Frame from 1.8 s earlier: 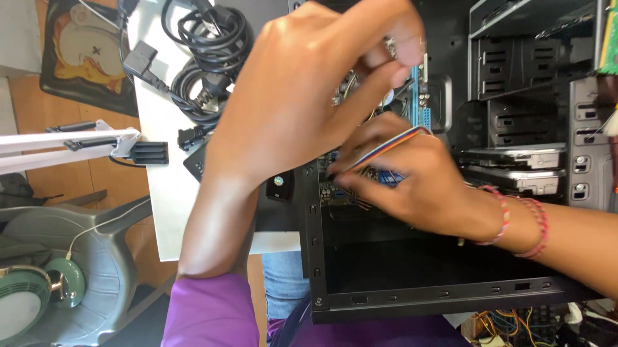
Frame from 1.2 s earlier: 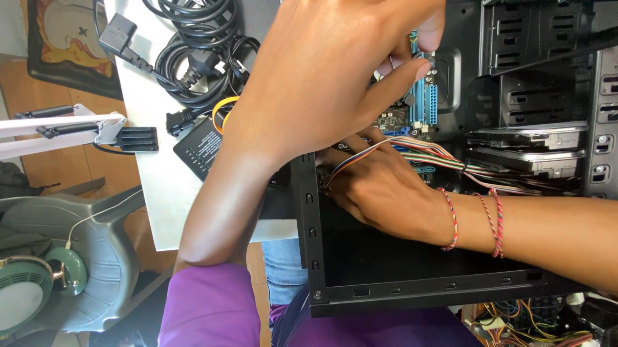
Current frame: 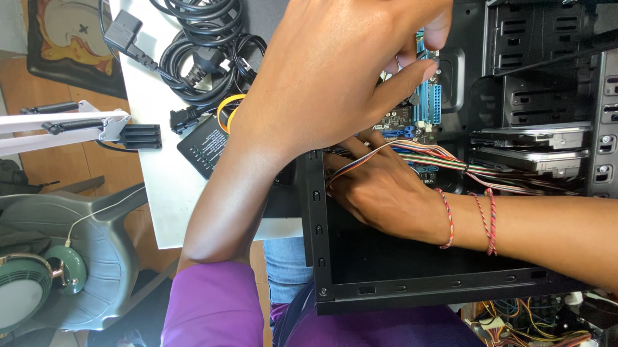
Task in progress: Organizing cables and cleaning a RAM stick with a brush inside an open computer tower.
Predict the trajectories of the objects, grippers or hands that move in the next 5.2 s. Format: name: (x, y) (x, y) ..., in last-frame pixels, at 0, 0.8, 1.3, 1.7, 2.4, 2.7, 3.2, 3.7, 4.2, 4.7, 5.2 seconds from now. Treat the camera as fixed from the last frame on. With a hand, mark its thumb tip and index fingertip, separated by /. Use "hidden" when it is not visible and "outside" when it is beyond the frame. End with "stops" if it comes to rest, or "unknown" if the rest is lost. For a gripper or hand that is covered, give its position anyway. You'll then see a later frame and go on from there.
multicolored wire bundle: (413, 149) (412, 157) (413, 157) (412, 156) (418, 153) (422, 167) (372, 187) (421, 153) (416, 150) (413, 144) (414, 149)
left hand: (424, 58)/(418, 44) (428, 60)/(431, 32) (428, 61)/(434, 32) (423, 62)/(428, 34) (424, 64)/(428, 36) (420, 64)/(419, 40) (426, 53)/(427, 30) (427, 60)/(432, 31) (426, 57)/(429, 33) (426, 59)/(427, 37) (426, 60)/(423, 41)
right hand: (336, 200)/(338, 190) (341, 201)/(324, 186) (339, 199)/(329, 192) (340, 201)/(335, 190) (363, 203)/(338, 177) (375, 230)/(349, 199) (367, 172)/(368, 158) (343, 199)/(343, 189) (341, 199)/(340, 191) (344, 192)/(336, 179) (341, 196)/(341, 183)

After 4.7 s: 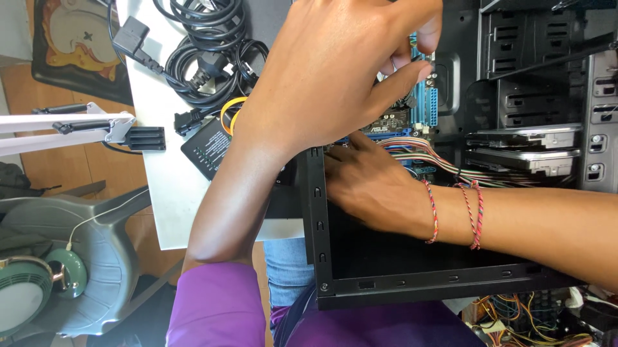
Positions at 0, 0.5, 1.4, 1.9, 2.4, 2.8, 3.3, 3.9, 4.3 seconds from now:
multicolored wire bundle: (408, 147) (408, 153) (407, 153) (412, 146) (378, 163) (402, 212) (439, 180) (437, 208) (454, 170)
left hand: (417, 65)/(416, 45) (417, 67)/(413, 49) (427, 66)/(418, 40) (417, 65)/(420, 38) (421, 63)/(418, 40) (423, 80)/(413, 64) (419, 189)/(391, 175) (396, 224)/(405, 215) (501, 148)/(522, 113)
right hand: (342, 194)/(335, 182) (339, 198)/(339, 186) (337, 201)/(328, 195) (342, 191)/(342, 181) (414, 167)/(386, 140) (437, 215)/(423, 203) (490, 158)/(463, 133) outside outside

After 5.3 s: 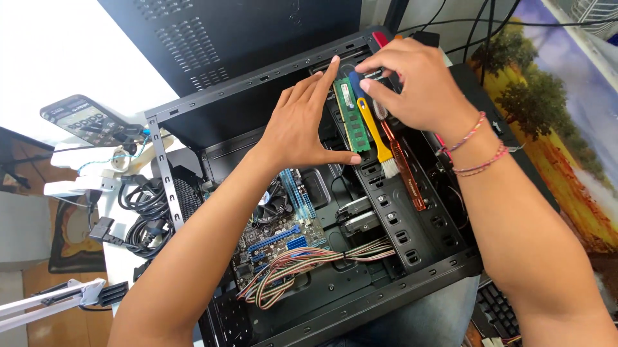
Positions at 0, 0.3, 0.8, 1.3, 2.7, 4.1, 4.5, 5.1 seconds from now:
green RAM stick: (351, 116) (352, 114) (344, 112) (342, 116) (331, 123) (304, 144) stops
yellow-handled brush: (376, 137) (376, 137) (376, 137) (376, 137) (376, 137) (346, 97) (333, 103) (325, 109)
left hand: (360, 165)/(332, 57) (361, 162)/(329, 52) (338, 160)/(320, 22) (330, 166)/(321, 25) (325, 114)/(347, 110) (300, 136)/(309, 145) (295, 143)/(315, 130) (306, 157)/(312, 115)
right hand: (365, 88)/(363, 72) (360, 82)/(354, 71) (363, 67)/(354, 56) (363, 69)/(354, 65) (358, 76)/(349, 82) (347, 96)/(361, 68) (331, 109)/(323, 102) (330, 107)/(320, 109)

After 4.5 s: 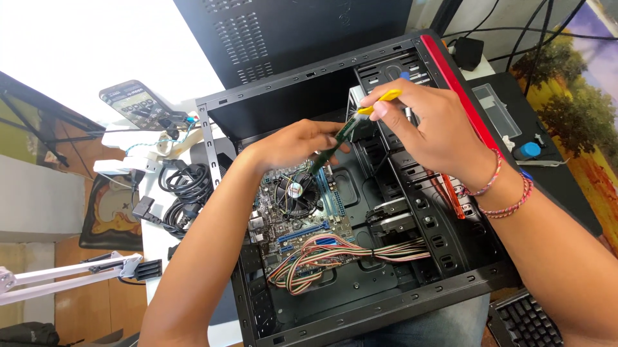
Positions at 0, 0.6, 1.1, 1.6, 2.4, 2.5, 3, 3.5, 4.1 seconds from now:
green RAM stick: (333, 145) (337, 145) (337, 144) (337, 140) (336, 138) (336, 139) (336, 137) (335, 137) (337, 133)
yellow-handled brush: (379, 102) (370, 107) (366, 117) (366, 114) (373, 107) (375, 106) (379, 102) (390, 89) (394, 83)
left hand: (331, 140)/(351, 129) (342, 154)/(351, 114) (341, 153)/(349, 111) (340, 155)/(345, 108) (340, 159)/(343, 110) (340, 160)/(341, 110) (341, 160)/(339, 108) (341, 160)/(340, 106) (337, 163)/(342, 112)
right hand: (377, 107)/(369, 100) (376, 105)/(365, 107) (374, 111)/(364, 108) (378, 104)/(367, 100) (379, 105)/(368, 101) (383, 102)/(374, 97) (384, 102)/(376, 95) (398, 86)/(388, 76) (409, 73)/(396, 65)

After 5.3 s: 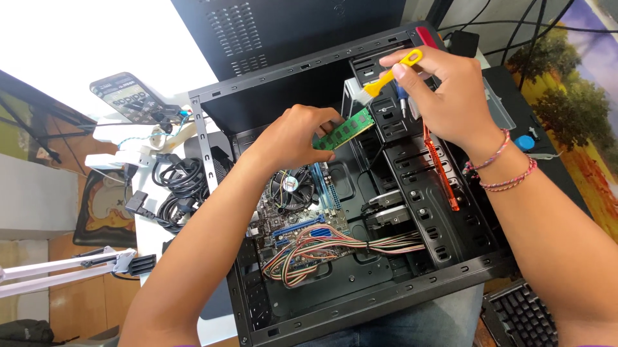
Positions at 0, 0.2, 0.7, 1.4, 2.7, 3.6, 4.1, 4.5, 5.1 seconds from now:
green RAM stick: (346, 130) (346, 132) (346, 136) (345, 140) (348, 139) (337, 140) (341, 133) (337, 134) (343, 129)
yellow-handled brush: (388, 77) (385, 79) (383, 87) (397, 82) (399, 82) (367, 113) (383, 99) (365, 116) (380, 102)
left hand: (330, 158)/(337, 125) (332, 161)/(339, 126) (332, 163)/(342, 129) (329, 164)/(341, 132) (332, 162)/(340, 132) (342, 160)/(339, 130) (341, 156)/(339, 126) (342, 152)/(339, 122) (344, 151)/(339, 121)
right hand: (398, 69)/(386, 63) (399, 69)/(386, 66) (393, 76)/(382, 78) (410, 66)/(399, 75) (404, 71)/(394, 73) (373, 100)/(370, 92) (391, 85)/(390, 78) (373, 105)/(370, 98) (389, 89)/(386, 83)

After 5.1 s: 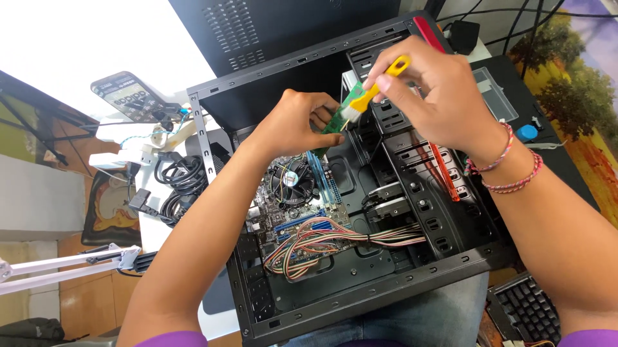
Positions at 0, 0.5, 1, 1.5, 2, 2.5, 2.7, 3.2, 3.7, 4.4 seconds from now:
green RAM stick: (340, 120) (341, 115) (347, 111) (346, 109) (347, 108) (350, 102) (348, 100) (346, 99) (345, 97) (342, 93)
yellow-handled brush: (375, 89) (397, 65) (403, 57) (372, 80) (379, 76) (392, 60) (394, 59) (420, 45) (417, 44) (378, 77)
left hand: (341, 141)/(336, 113) (340, 141)/(335, 111) (336, 138)/(339, 108) (340, 131)/(334, 46) (340, 129)/(332, 42) (339, 129)/(335, 48) (340, 127)/(344, 85) (338, 124)/(338, 94) stops
right hand: (383, 75)/(380, 70) (407, 47)/(405, 45) (408, 37)/(406, 42) (377, 74)/(373, 68) (392, 56)/(391, 53) (392, 56)/(391, 48) (401, 48)/(398, 36) (437, 22)/(427, 19) (437, 21)/(428, 23) (385, 69)/(375, 67)

